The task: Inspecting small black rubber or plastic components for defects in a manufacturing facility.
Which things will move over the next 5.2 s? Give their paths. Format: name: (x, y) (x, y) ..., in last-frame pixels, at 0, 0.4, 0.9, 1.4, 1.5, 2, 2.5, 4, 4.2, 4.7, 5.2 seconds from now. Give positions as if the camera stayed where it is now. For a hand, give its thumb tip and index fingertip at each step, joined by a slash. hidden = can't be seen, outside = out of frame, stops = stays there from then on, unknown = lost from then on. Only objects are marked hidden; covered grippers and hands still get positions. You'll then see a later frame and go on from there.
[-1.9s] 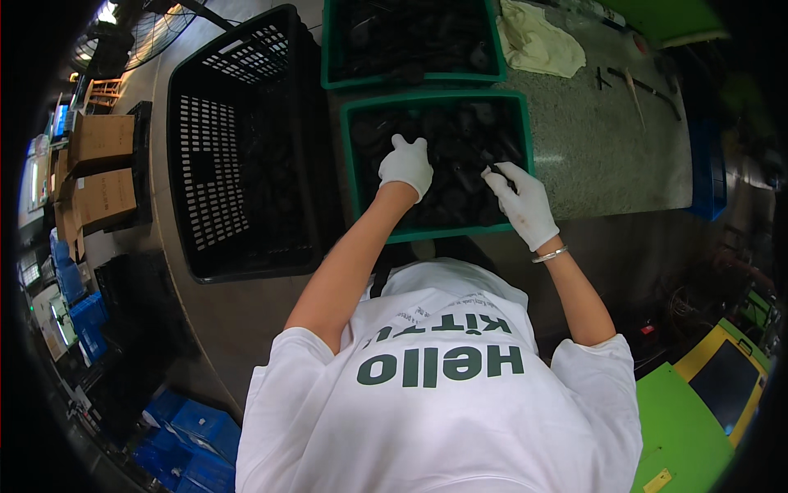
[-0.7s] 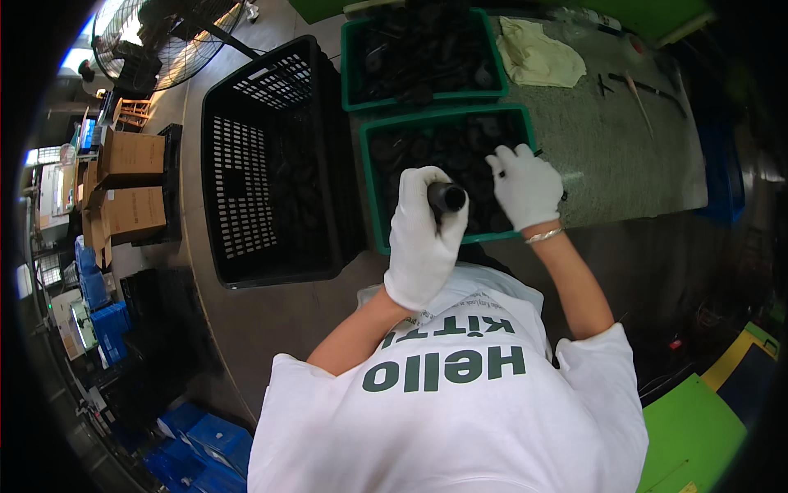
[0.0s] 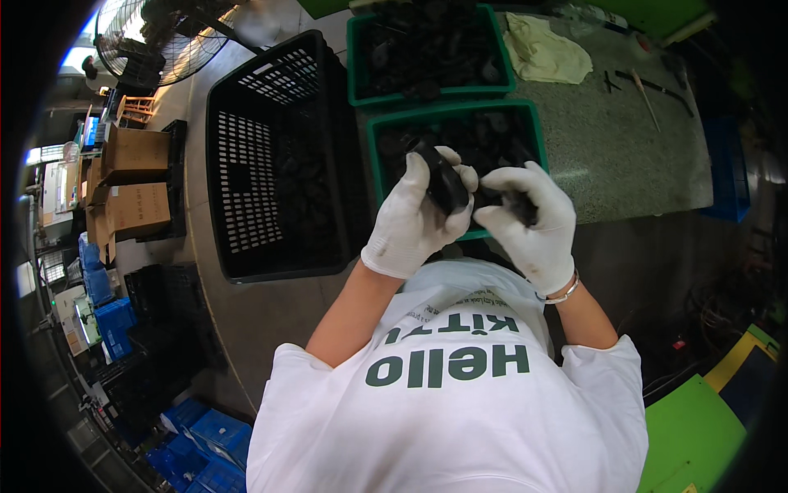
black plastic caster part: (440, 176) (462, 188) (427, 167) (401, 179) (399, 181) (411, 181) (336, 165) (323, 271) (309, 273) (289, 263) (296, 273)
slim black trimming knife: (520, 206) (503, 165) (481, 217) (472, 172) (480, 159) (469, 155) (481, 148) (427, 227) (420, 227) (406, 219) (396, 227)
left hand: (404, 147)/(455, 157) (436, 159)/(467, 186) (404, 149)/(422, 151) (407, 173)/(403, 151) (401, 179)/(397, 154) (412, 200)/(426, 158) (345, 179)/(335, 140) (348, 255)/(303, 273) (345, 258)/(286, 285) (329, 247)/(259, 271) (331, 253)/(271, 287)
right hand: (488, 200)/(493, 179) (484, 180)/(477, 188) (450, 217)/(458, 213) (439, 191)/(447, 208) (444, 181)/(469, 208) (449, 179)/(479, 206) (466, 170)/(486, 182) (418, 234)/(397, 213) (417, 254)/(388, 211) (395, 248)/(371, 193) (365, 251)/(358, 207)

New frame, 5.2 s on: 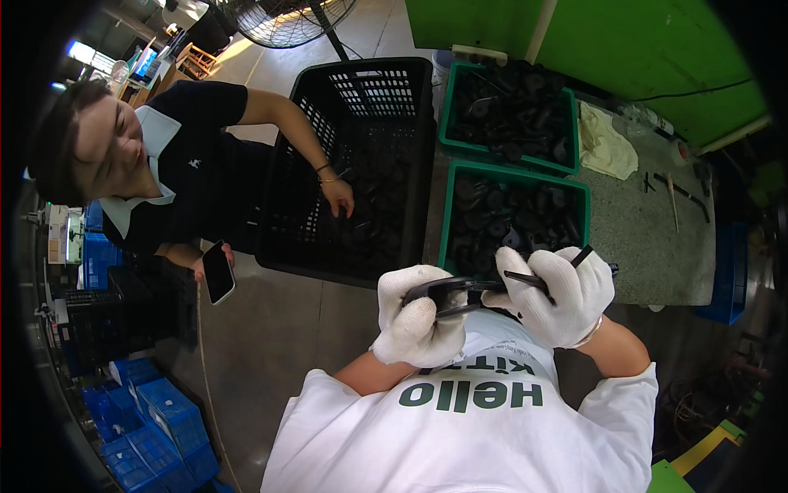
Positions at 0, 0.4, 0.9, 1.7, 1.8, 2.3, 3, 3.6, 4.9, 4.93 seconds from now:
black plastic caster part: (441, 296) (443, 309) (442, 315) (405, 247) (373, 249) hidden hidden hidden hidden hidden
black plastic caster part: hidden hidden hidden hidden hidden hidden (486, 225) (490, 241) (474, 254) (474, 255)
slim black trimming knife: (528, 280) (523, 287) (521, 294) (557, 246) (574, 243) (547, 256) (542, 249) (520, 241) (538, 230) (536, 230)
left hand: (464, 286)/(431, 305) (462, 297)/(436, 314) (466, 306)/(447, 316) (407, 258)/(397, 225) (378, 248)/(368, 230) (471, 235)/(466, 222) (496, 233)/(491, 221) (501, 249)/(492, 227) (431, 222)/(491, 235) (428, 222)/(491, 236)
right hand: (490, 290)/(507, 258) (486, 302)/(499, 276) (482, 312)/(494, 280) (549, 255)/(548, 243) (557, 245)/(558, 239) (537, 252)/(541, 248) (539, 249)/(540, 243) (512, 249)/(519, 240) (535, 242)/(537, 233) (535, 243)/(537, 234)

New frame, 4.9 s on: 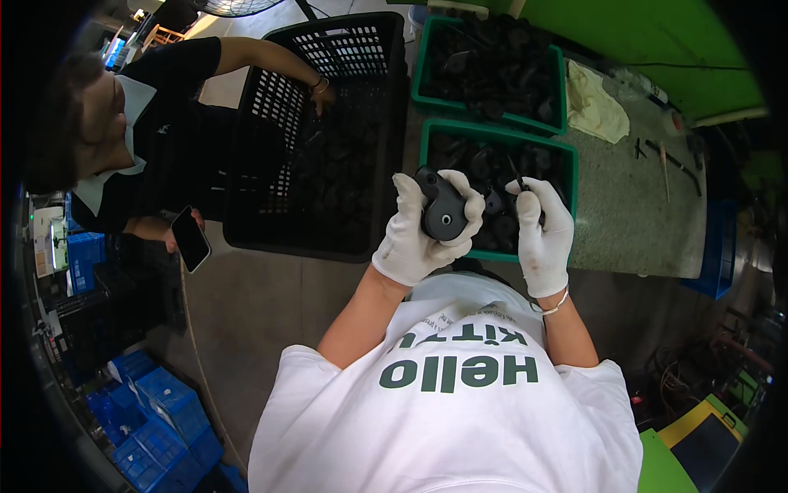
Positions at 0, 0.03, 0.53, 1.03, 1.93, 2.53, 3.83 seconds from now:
black plastic caster part: (442, 207) (441, 207) (462, 201) (454, 189) hidden hidden hidden
black plastic caster part: hidden hidden hidden hidden hidden (471, 194) (326, 326)
slim black trimming knife: (518, 180) (517, 180) (504, 193) (520, 190) (543, 226) (514, 190) (430, 261)
left hand: (389, 170)/(462, 185) (386, 170)/(462, 186) (441, 173)/(456, 184) (430, 169)/(439, 175) (489, 167)/(477, 155) (464, 171)/(461, 185) (295, 321)/(329, 287)
right hand: (516, 194)/(518, 185) (516, 195)/(518, 186) (484, 201)/(479, 205) (499, 196)/(492, 197) (531, 227)/(527, 230) (497, 189)/(489, 193) (414, 272)/(407, 269)

